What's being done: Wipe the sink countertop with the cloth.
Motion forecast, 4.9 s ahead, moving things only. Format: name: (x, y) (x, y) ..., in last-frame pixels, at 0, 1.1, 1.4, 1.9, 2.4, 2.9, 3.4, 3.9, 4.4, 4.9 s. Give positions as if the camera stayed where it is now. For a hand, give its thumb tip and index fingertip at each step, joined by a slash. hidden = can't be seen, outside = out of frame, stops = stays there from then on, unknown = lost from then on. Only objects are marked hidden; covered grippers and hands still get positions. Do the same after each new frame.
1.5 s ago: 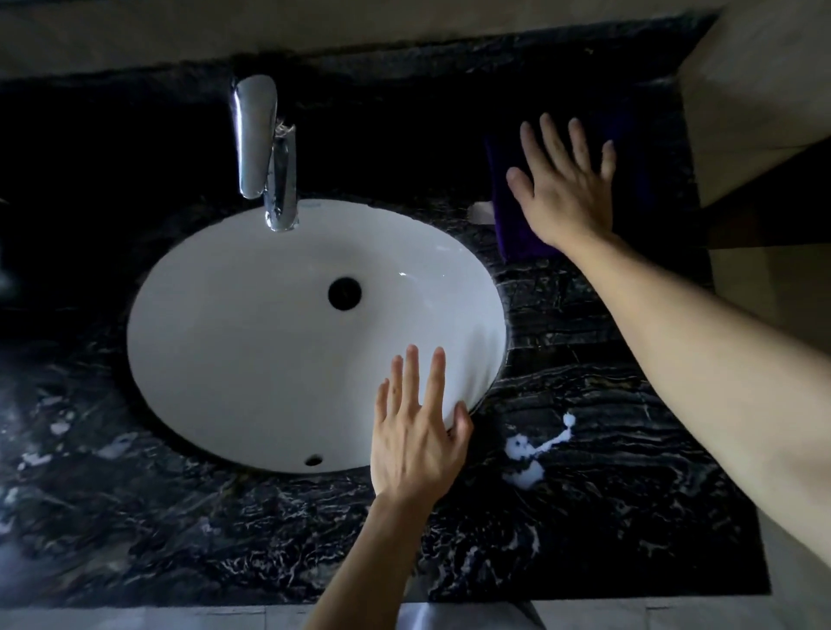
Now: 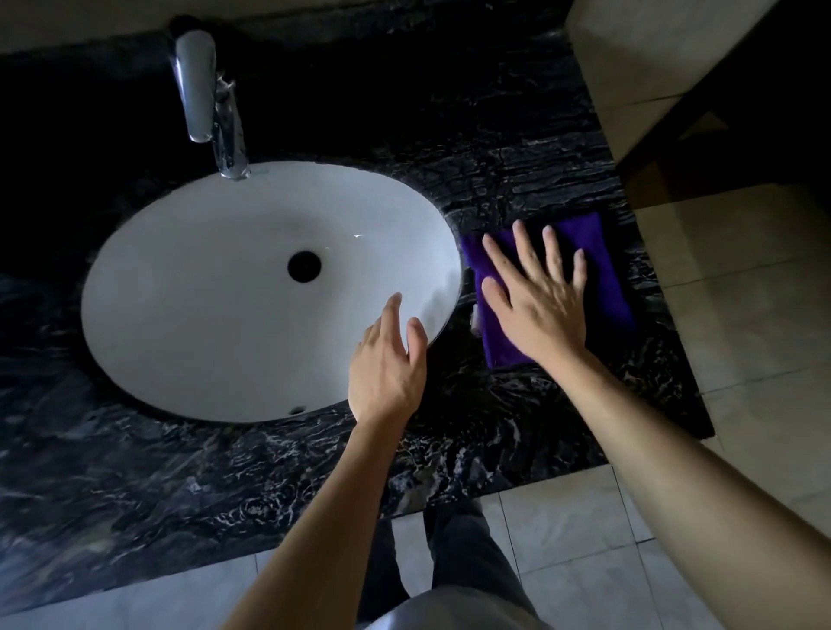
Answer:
purple cloth: (545, 291) (483, 384) (543, 297) (403, 462) (476, 368) (555, 342) (417, 429) (379, 466) (493, 381) (218, 475)
left hand: (412, 317)/(397, 294) (341, 400)/(332, 424) (341, 398)/(332, 426) (277, 427)/(269, 435) (281, 424)/(273, 435) (268, 422)/(270, 431) (266, 427)/(272, 430) (267, 430)/(270, 435) (271, 426)/(271, 433) (99, 433)/(97, 386)
right hand: (488, 286)/(492, 241) (422, 391)/(412, 343) (481, 295)/(491, 248) (349, 457)/(354, 404) (415, 359)/(433, 317) (496, 325)/(512, 285) (364, 434)/(357, 386) (316, 464)/(329, 410) (437, 369)/(456, 325) (151, 491)/(133, 436)

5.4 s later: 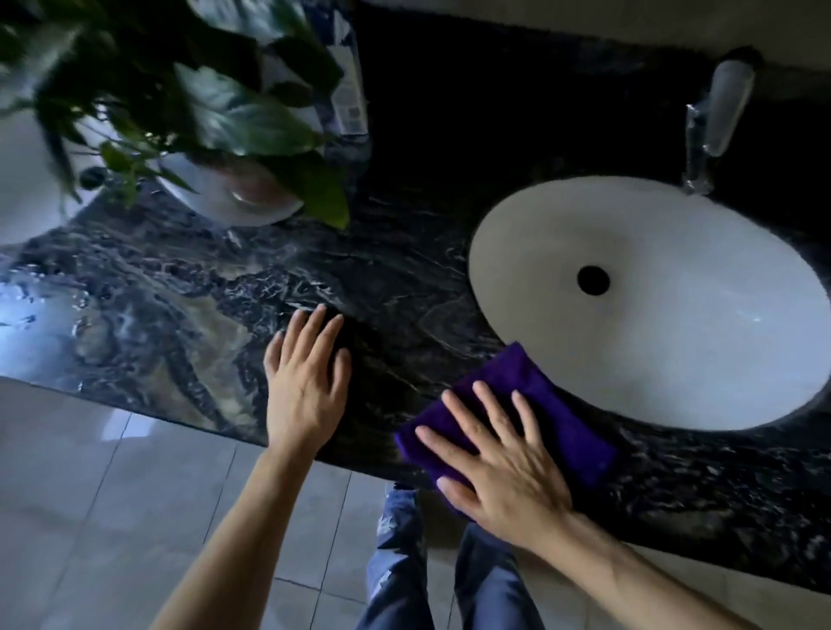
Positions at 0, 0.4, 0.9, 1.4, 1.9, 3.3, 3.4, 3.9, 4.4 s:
purple cloth: (504, 435) (395, 384) (360, 403) (513, 422) (367, 304) (405, 315) (400, 272) (380, 244) (454, 200)
left hand: (342, 349)/(334, 318) (271, 345)/(269, 322) (245, 340)/(248, 316) (322, 321)/(317, 299) (310, 324)/(300, 297) (344, 319)/(317, 291) (347, 311)/(319, 284) (412, 271)/(387, 235) (414, 197)/(380, 168)
right hand: (444, 482)/(424, 425) (345, 415)/(319, 378) (317, 450)/(280, 411) (464, 418)/(460, 372) (312, 331)/(297, 301) (360, 345)/(332, 313) (357, 285)/(333, 256) (371, 267)/(338, 255) (418, 214)/(391, 187)

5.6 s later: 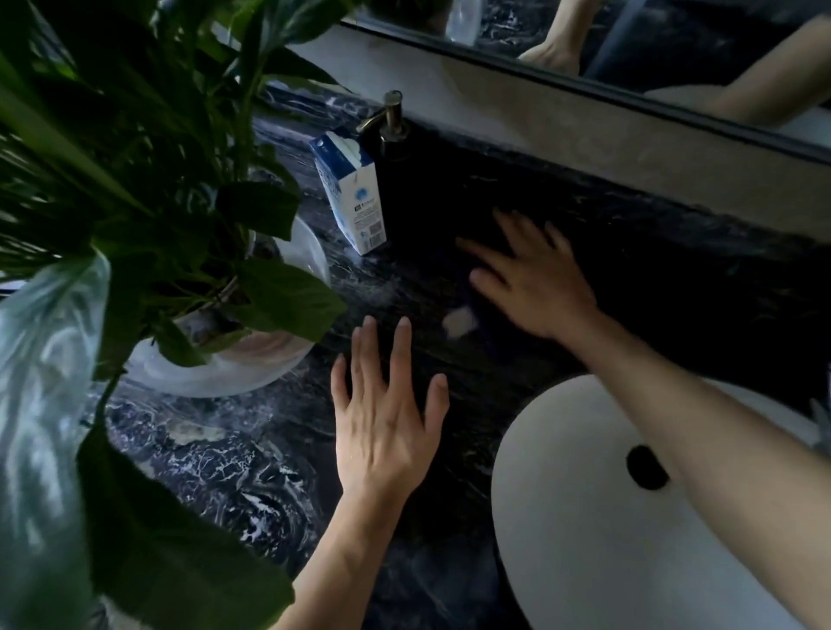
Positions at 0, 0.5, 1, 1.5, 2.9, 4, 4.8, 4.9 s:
purple cloth: (526, 283) (511, 344) (629, 339) (659, 336) (624, 332) (443, 487) outside outside
left hand: (432, 374)/(397, 322) (429, 375)/(400, 320) (442, 365)/(408, 318) (437, 365)/(397, 319) (439, 369)/(406, 324) (300, 485)/(294, 463) (296, 492)/(307, 430) (303, 491)/(314, 434)
right hand: (474, 274)/(461, 240) (459, 336)/(441, 301) (563, 310)/(566, 273) (618, 304)/(617, 265) (582, 305)/(571, 268) (396, 488)/(377, 440) outside/(430, 605) (431, 579)/(451, 516)

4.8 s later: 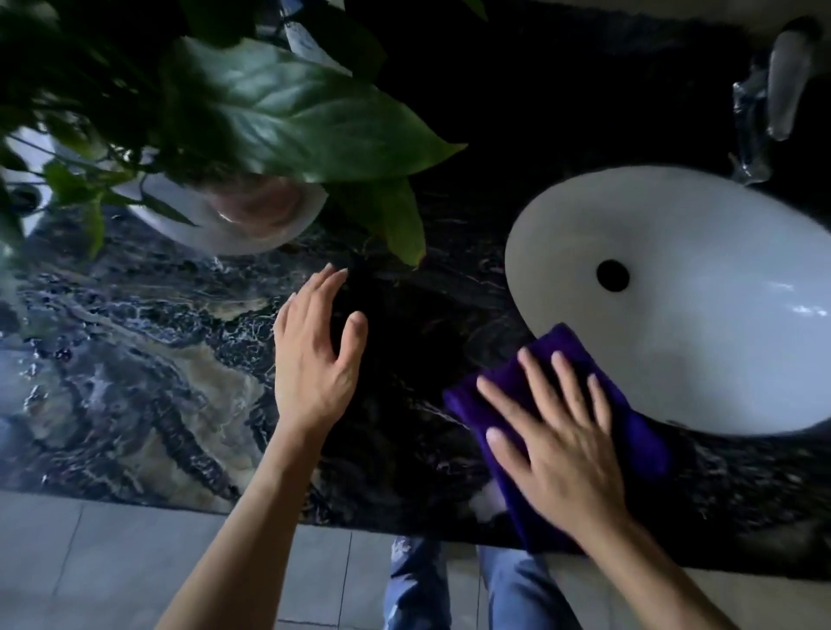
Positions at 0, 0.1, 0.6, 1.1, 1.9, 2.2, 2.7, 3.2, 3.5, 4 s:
purple cloth: (556, 435) (538, 388) (548, 471) (762, 519) outside outside outside outside outside outside
left hand: (357, 307)/(344, 270) (362, 306)/(351, 274) (426, 341)/(403, 314) (735, 443)/(681, 427) outside outside outside outside outside outside
right hand: (493, 433)/(485, 378) (480, 359)/(483, 312) (476, 469)/(473, 414) (687, 480)/(716, 435) outside outside outside outside outside outside

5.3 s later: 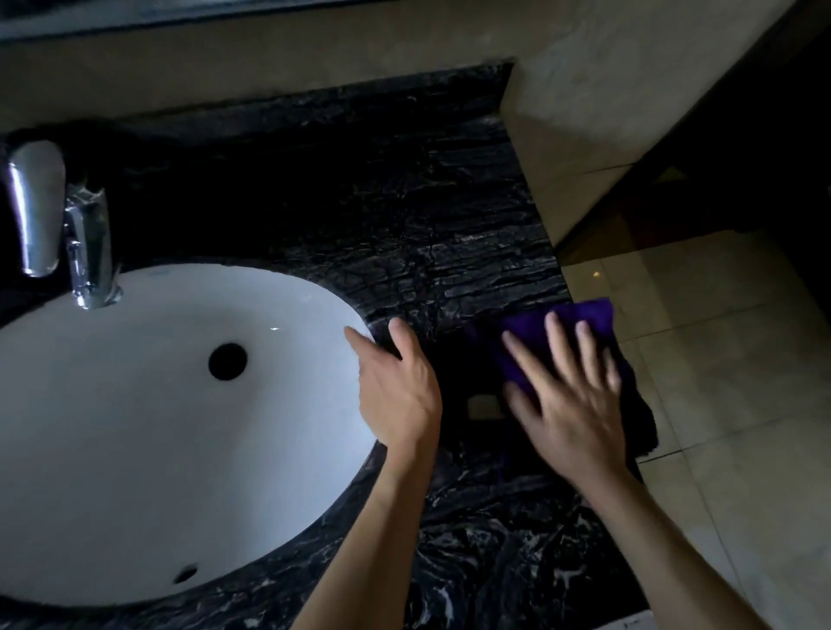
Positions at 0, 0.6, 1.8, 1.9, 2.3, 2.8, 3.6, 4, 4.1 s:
purple cloth: (565, 387) (401, 278) (444, 324) (420, 293) (264, 227) (393, 200) (355, 203) (323, 218) (390, 205)
left hand: (390, 328)/(367, 330) (375, 314)/(316, 318) (95, 318)/(74, 308) (54, 278)/(4, 266) (58, 239)/outside stops
right hand: (510, 389)/(512, 335) (368, 323)/(337, 289) (387, 332)/(395, 279) (360, 303)/(373, 251) (193, 219)/(214, 179) (347, 196)/(361, 165) (297, 200)/(320, 163) (279, 217)/(284, 183) (346, 204)/(364, 169)

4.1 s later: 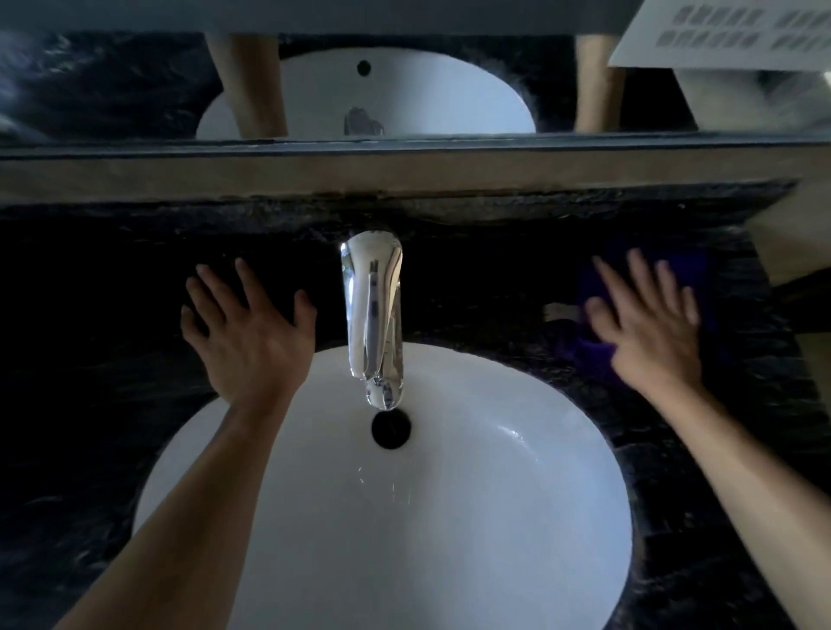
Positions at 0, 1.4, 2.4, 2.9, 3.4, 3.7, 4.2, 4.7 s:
purple cloth: (639, 316) (668, 340) (652, 301) (592, 304) (733, 314) (614, 345) (709, 403) (751, 317)
left hand: (297, 295)/(232, 268) (482, 410)/(471, 378) (520, 282)/(478, 252) stops
right hand: (590, 306)/(598, 266) (630, 348)/(623, 296) (619, 288)/(600, 251) (541, 291)/(529, 257) (687, 306)/(679, 267) (558, 350)/(542, 305) (648, 400)/(645, 349) (702, 307)/(701, 266)

